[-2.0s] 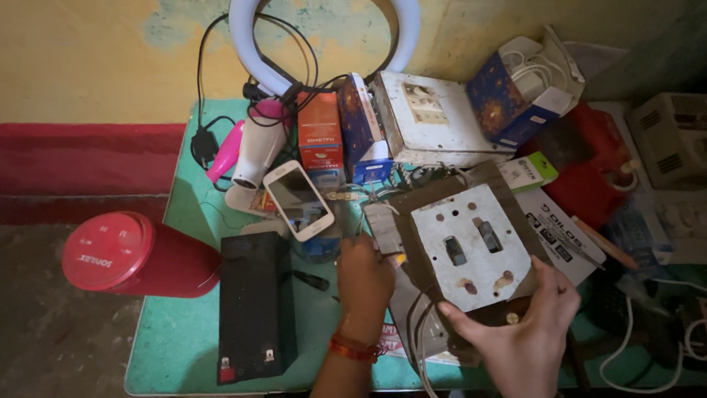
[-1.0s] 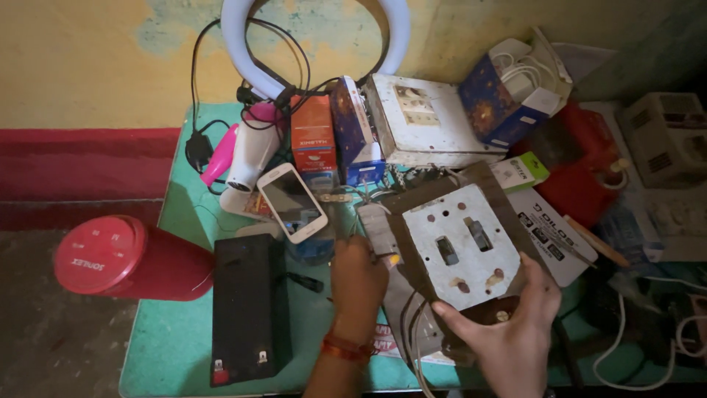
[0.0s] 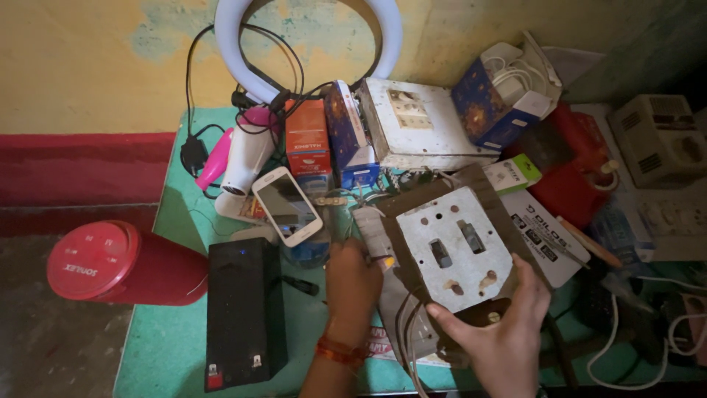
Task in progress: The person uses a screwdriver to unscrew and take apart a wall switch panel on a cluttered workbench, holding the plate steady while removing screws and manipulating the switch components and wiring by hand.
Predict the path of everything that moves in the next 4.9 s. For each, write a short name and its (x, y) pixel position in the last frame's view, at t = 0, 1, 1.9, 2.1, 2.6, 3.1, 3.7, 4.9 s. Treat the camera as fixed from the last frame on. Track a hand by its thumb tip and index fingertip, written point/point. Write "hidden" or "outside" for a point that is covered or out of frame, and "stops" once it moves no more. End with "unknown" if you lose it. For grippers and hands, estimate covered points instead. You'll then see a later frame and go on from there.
brown switch panel with white metal plate and wires: (455, 248) (458, 248) (462, 244) (466, 245) (486, 242) (490, 228) (484, 188) (467, 202)
left hand: (376, 261)/(366, 254) (377, 261)/(365, 253) (405, 265)/(379, 241) (465, 313)/(419, 227) (490, 304)/(490, 272) (478, 273)/(478, 265) (466, 214)/(454, 197) (481, 245)/(465, 234)
right hand: (436, 309)/(522, 258) (438, 308)/(523, 257) (471, 311)/(551, 260) (524, 295)/(543, 270) (544, 302)/(543, 282) (535, 311)/(524, 294) (563, 322)/(546, 304) (502, 231)/(496, 234)

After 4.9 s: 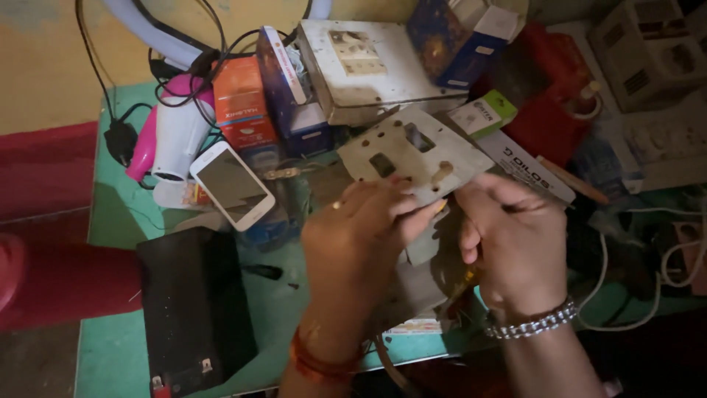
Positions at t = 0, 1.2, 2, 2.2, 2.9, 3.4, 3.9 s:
brown switch panel with white metal plate and wires: (412, 158) (417, 172) (423, 192) (424, 205) stops
left hand: (432, 209)/(409, 198) (443, 231)/(419, 230) (465, 265)/(425, 229) (448, 254)/(394, 179) (441, 213)/(378, 143) (442, 217)/(408, 154) (444, 219)/(411, 156)
right hand: (464, 188)/(457, 192) (469, 215)/(460, 220) (475, 237)/(465, 244) (475, 249)/(465, 255) (468, 248)/(458, 262) (469, 252)/(457, 257) (468, 251)/(455, 251)

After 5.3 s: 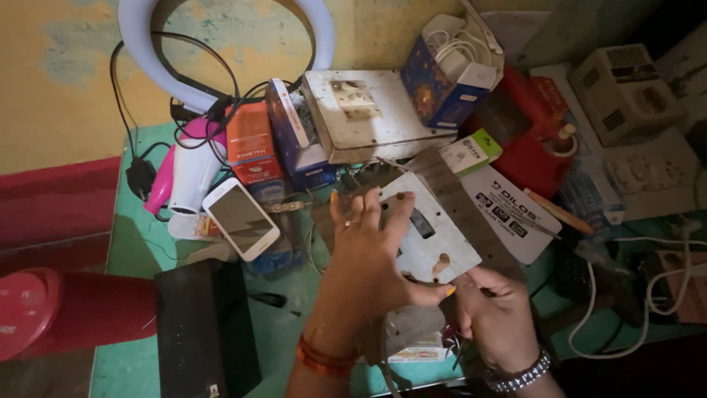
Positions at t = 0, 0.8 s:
right hand: (460, 276)/(452, 288) (511, 276)/(503, 255)

